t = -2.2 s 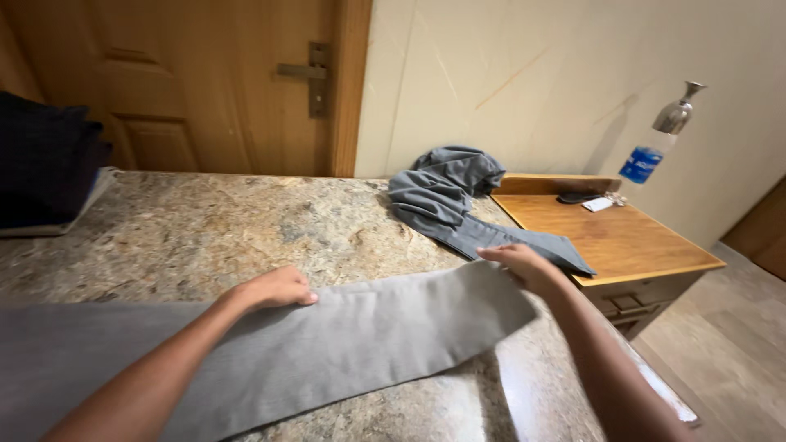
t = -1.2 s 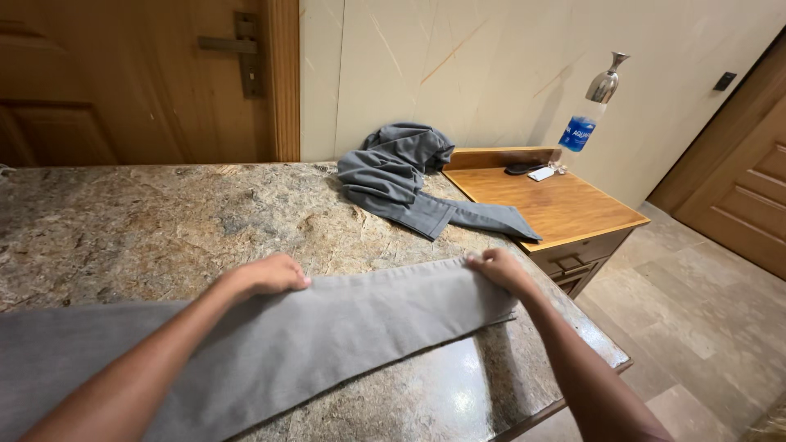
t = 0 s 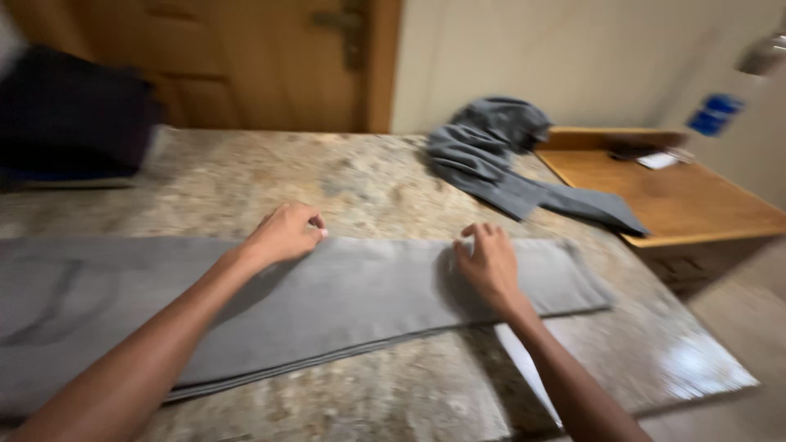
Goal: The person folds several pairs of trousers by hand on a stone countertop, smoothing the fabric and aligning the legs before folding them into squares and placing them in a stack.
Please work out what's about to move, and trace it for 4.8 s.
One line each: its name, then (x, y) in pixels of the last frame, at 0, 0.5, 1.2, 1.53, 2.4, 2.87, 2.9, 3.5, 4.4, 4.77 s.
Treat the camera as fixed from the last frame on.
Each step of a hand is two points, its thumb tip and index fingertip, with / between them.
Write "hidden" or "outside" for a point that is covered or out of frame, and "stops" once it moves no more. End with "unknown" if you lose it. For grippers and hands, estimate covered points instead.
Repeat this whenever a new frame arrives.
light grey jeans: (252, 313) (204, 280) (204, 280) (204, 280) (204, 280) (204, 280) (204, 280) (270, 346) (275, 262) (195, 172)
left hand: (322, 234)/(320, 228) (113, 291)/(93, 258) (164, 256)/(140, 233) (316, 249)/(317, 224) (370, 273)/(366, 244) (149, 254)/(138, 225) (149, 257)/(138, 228) (149, 312)/(143, 259) (80, 257)/(107, 228) outside
right hand: (460, 245)/(469, 236) (358, 262)/(376, 236) (488, 250)/(507, 252) (327, 246)/(335, 226) (377, 250)/(386, 230) (381, 257)/(394, 234) (382, 258)/(394, 235) (365, 274)/(374, 245) (377, 232)/(378, 202) (344, 207)/(328, 189)

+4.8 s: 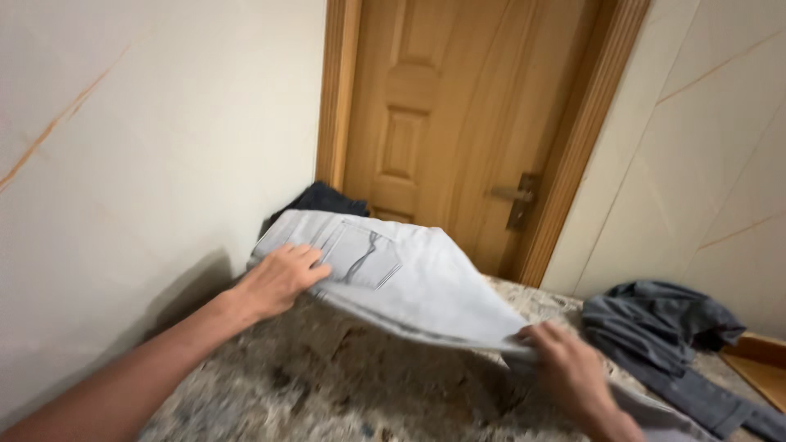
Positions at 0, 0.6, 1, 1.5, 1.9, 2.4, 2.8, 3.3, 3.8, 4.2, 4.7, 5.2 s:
light grey jeans: (448, 301) (436, 365) (448, 365) (425, 361) (396, 381) (365, 370) (396, 385) (424, 390) (430, 409) (433, 410) (466, 402) (466, 402)
left hand: (296, 283)/(320, 276) (258, 369)/(262, 363) (243, 382)/(260, 382) (410, 360)/(399, 331) (374, 379)/(372, 348) (426, 391)/(423, 356) (438, 401)/(434, 364) outside outside/(476, 438) outside (438, 386)/(432, 354) (486, 415)/(478, 382)
right hand: (532, 356)/(519, 335) (417, 405)/(418, 401) (436, 416)/(434, 410) (500, 402)/(498, 388) outside outside outside outside outside outside (451, 393)/(463, 371) outside

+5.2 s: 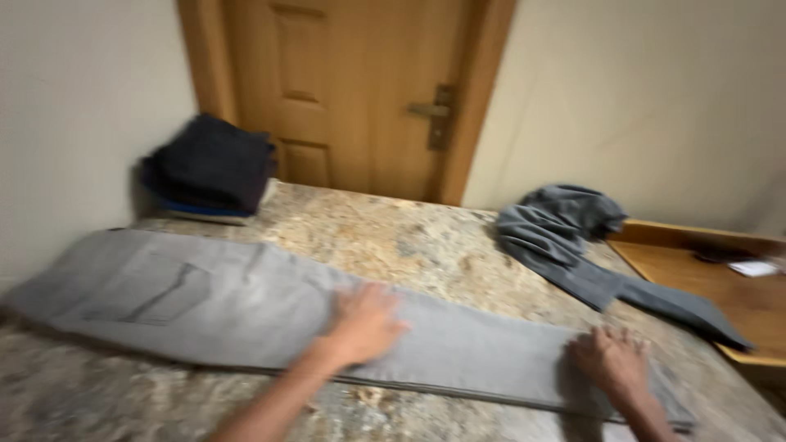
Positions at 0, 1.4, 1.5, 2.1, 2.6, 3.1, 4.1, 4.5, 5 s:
light grey jeans: (325, 319) (325, 319) (325, 319) (325, 319) (469, 309) (373, 333) (315, 314) (317, 312) (321, 308)
left hand: (403, 329)/(395, 302) (387, 308)/(374, 277) (400, 312)/(386, 280) (599, 372)/(586, 332) (610, 330)/(587, 304) (545, 246)/(553, 277) (436, 325)/(439, 301) (431, 338)/(434, 309) (495, 349)/(471, 307)
right hand: (569, 348)/(580, 331) (482, 319)/(495, 299) (488, 319)/(500, 300) (660, 368)/(690, 378) (663, 332)/(684, 340) (554, 289)/(563, 279) (459, 326)/(467, 307) (474, 331)/(480, 308) (537, 332)/(552, 342)

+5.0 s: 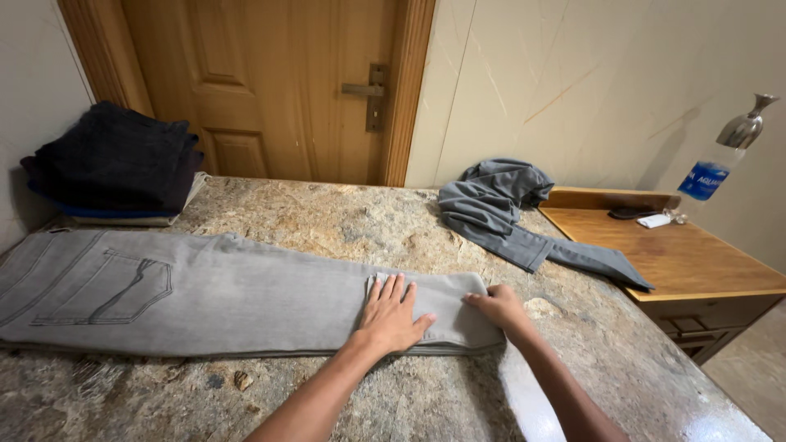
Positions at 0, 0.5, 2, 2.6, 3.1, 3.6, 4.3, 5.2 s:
light grey jeans: (252, 297) (268, 305) (277, 306) (275, 296) (334, 321) (327, 305) (306, 309) (250, 219)
left hand: (431, 317)/(409, 282) (429, 277)/(445, 285) (367, 316)/(354, 278) (367, 306)/(355, 269) (400, 300)/(395, 287) (235, 315)/(228, 318) (234, 309)/(226, 322) (248, 155)/(237, 135)
right hand: (468, 297)/(482, 305) (429, 205)/(429, 212) (403, 311)/(429, 291) (418, 282)/(418, 290) (372, 212)/(377, 218) (264, 259)/(277, 254) (235, 378)/(243, 321) (303, 159)/(291, 173)

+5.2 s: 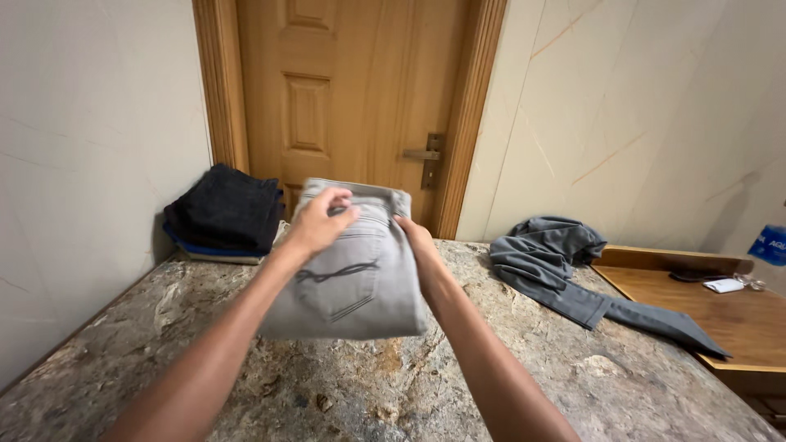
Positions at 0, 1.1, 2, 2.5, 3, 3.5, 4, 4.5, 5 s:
light grey jeans: (350, 264) (390, 336) (386, 321) (388, 334) (295, 210) (233, 201) (242, 194) stops
dark grey trousers: (550, 266) (550, 266) (550, 266) (550, 266) (550, 266) (550, 266) (550, 266) (550, 266) (564, 246)
left hand: (357, 212)/(347, 196) (340, 320)/(343, 311) (368, 309)/(360, 293) (360, 327)/(350, 297) (272, 195)/(267, 167) (212, 186)/(203, 170) (224, 188)/(212, 172) (425, 216)/(412, 197) (518, 261)/(526, 245)
right hand: (396, 217)/(384, 227) (379, 302)/(373, 293) (379, 326)/(387, 306) (402, 333)/(441, 326) (308, 204)/(338, 191) (249, 193)/(276, 184) (269, 205)/(285, 186) (444, 226)/(458, 212) (537, 265)/(554, 258)

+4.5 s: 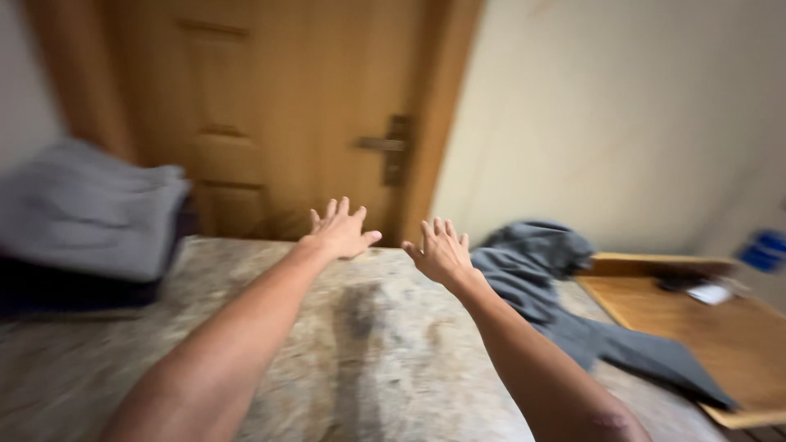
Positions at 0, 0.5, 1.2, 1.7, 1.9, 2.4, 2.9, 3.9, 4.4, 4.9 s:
dark grey trousers: (540, 285) (558, 268) (563, 288) (636, 409) (642, 414) outside (394, 377) (358, 272) (385, 280) (389, 353)
left hand: (378, 234)/(360, 205) (499, 280)/(508, 256) (535, 332)/(529, 310) (660, 379)/(677, 365) (576, 380)/(556, 349) (445, 413)/(452, 378) (264, 298)/(260, 291) (288, 264)/(291, 247) (267, 257)/(271, 244) outside
right hand: (405, 246)/(424, 223) (522, 284)/(541, 272) (542, 330)/(542, 308) (718, 423)/(687, 399) (672, 435)/(671, 378) (563, 428)/(562, 378) (423, 342)/(437, 336) (428, 268)/(438, 242) (487, 247)/(494, 241) outside

